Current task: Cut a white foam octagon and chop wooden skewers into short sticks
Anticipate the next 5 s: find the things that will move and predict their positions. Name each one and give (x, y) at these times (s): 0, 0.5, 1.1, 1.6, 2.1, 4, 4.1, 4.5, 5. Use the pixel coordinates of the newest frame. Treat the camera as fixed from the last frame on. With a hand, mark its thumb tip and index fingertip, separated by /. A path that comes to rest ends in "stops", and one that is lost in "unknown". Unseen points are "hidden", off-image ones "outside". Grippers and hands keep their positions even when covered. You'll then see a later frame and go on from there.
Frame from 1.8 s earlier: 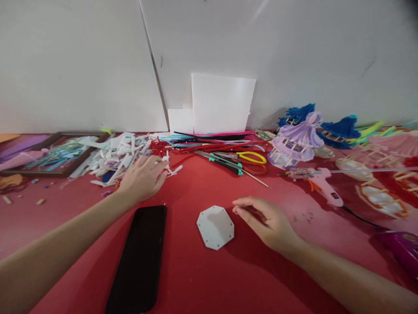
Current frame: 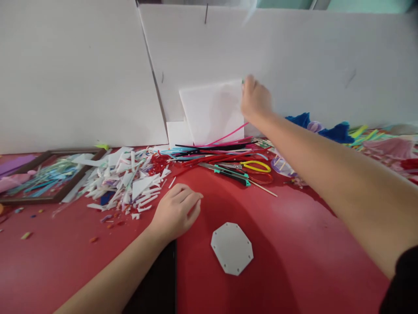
wooden skewer: hidden hidden (200, 186) (200, 197) (198, 177) (250, 174) (252, 174) (255, 175) (258, 176)
wooden skewer: hidden hidden (202, 189) (201, 202) (198, 182) (250, 176) (251, 179) (255, 179) (255, 179)
clear plastic skewer wrapper: hidden hidden (200, 184) (192, 199) (153, 197) hidden hidden (166, 201) (166, 201)
left hand: (198, 200)/(203, 199) (198, 202)/(203, 200) (198, 190)/(201, 181) (193, 200)/(209, 200) (143, 188)/(163, 209) unknown

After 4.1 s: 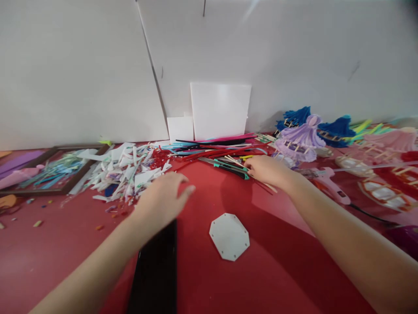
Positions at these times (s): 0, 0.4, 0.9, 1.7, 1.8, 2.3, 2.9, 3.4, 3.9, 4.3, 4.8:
white foam octagon: (229, 236) (229, 236) (229, 233) (231, 231) (230, 230) (231, 230) (219, 220) (216, 214) (192, 176) stops
wooden skewer: (251, 168) (253, 169) (256, 169) (267, 182) (267, 185) (264, 185) (259, 193) (285, 175) (265, 175) (249, 185) (216, 261)
right hand: (250, 169)/(246, 171) (253, 173)/(249, 174) (251, 167)/(252, 170) (262, 187)/(253, 193) (261, 192)/(253, 199) (257, 195)/(249, 200) (238, 210)/(231, 214) (258, 191)/(251, 193) (256, 184)/(249, 190) (241, 209)/(253, 217) (252, 212)/(238, 207)

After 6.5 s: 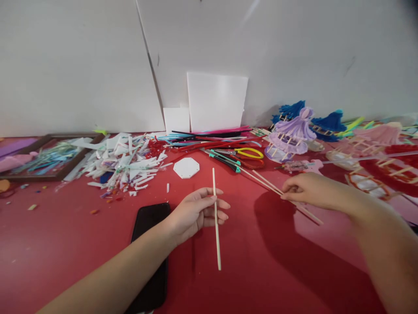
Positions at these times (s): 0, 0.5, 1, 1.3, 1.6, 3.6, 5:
wooden skewer: (216, 218) (218, 217) (218, 217) (218, 223) (240, 235) (284, 250) (284, 250)
wooden skewer: (253, 177) (253, 177) (253, 177) (253, 177) (253, 177) (253, 177) (257, 190)
pink hot glue gun: (313, 167) (313, 167) (322, 166) (331, 166) (292, 183) (310, 176) (314, 173)
left hand: (215, 197)/(220, 194) (219, 198)/(222, 195) (217, 198)/(221, 194) (228, 209)/(224, 195) (240, 217)/(235, 205) (224, 203)/(229, 207) unknown
right hand: (290, 188)/(290, 192) (331, 187)/(326, 184) unknown

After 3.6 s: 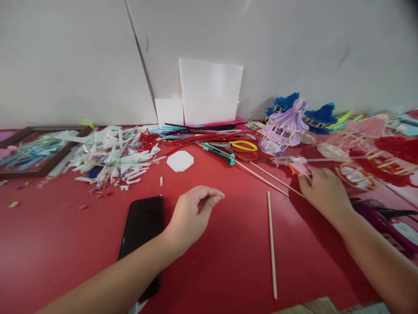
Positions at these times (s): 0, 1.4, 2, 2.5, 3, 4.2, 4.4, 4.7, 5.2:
wooden skewer: (272, 243) (272, 243) (272, 243) (272, 243) (272, 243) (241, 247) (233, 250) (222, 242) (222, 241)
wooden skewer: (255, 174) (249, 182) (269, 192) (269, 192) (269, 192) (248, 191) (244, 191) (282, 187) (290, 193)
green and black utility knife: (219, 153) (219, 153) (217, 145) (214, 129) (222, 132) stops
right hand: (302, 173)/(303, 168) (237, 166)/(239, 168) (223, 148)/(219, 143) (216, 135)/(217, 127) (252, 174)/(247, 170) unknown

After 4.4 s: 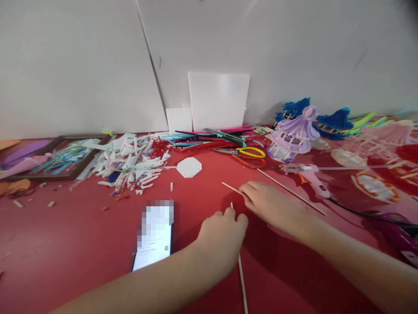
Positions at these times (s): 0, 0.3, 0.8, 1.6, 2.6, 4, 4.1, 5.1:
wooden skewer: (239, 257) (229, 249) (229, 248) (257, 178) (198, 184) (204, 181) (202, 179) (212, 191)
wooden skewer: (251, 198) (290, 196) (259, 188) stops
yellow and red handled scissors: (244, 154) (244, 154) (244, 154) (244, 154) (244, 154) (271, 202) (268, 201) (269, 214)
left hand: (232, 230)/(236, 227) (212, 224)/(223, 219) (210, 235)/(222, 224) (168, 225)/(169, 200) (210, 187)/(208, 182) (209, 180)/(209, 175) (208, 179)/(208, 173) (219, 195)/(221, 188)
right hand: (248, 194)/(244, 199) (273, 195)/(271, 198) (232, 241)/(231, 244) (252, 182)/(253, 184) (222, 192)/(218, 192) (270, 216)/(276, 205) (265, 219)/(270, 206) (269, 230)/(277, 222)

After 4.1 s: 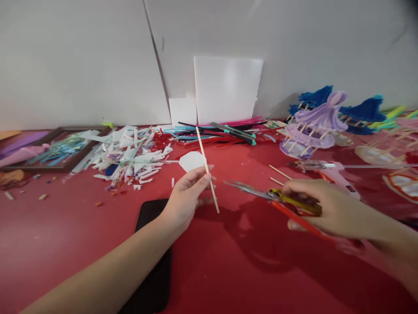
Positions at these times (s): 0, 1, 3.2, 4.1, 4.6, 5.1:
white foam octagon: (192, 161) (192, 161) (194, 163) (210, 174) stops
wooden skewer: (208, 170) (224, 183) (250, 142) (241, 137) (245, 141) (233, 142)
yellow and red handled scissors: (285, 201) (286, 217) (284, 193) (277, 186) stops
left hand: (214, 173)/(213, 167) (227, 192)/(229, 184) (199, 171)/(186, 146) (205, 183)/(206, 167) (205, 184)/(207, 174) (234, 151)/(233, 150)
right hand: (282, 223)/(287, 207) (287, 237)/(296, 227) (280, 204)/(293, 199) (283, 195)/(292, 193) (286, 196)/(298, 197) (282, 194)/(291, 192)

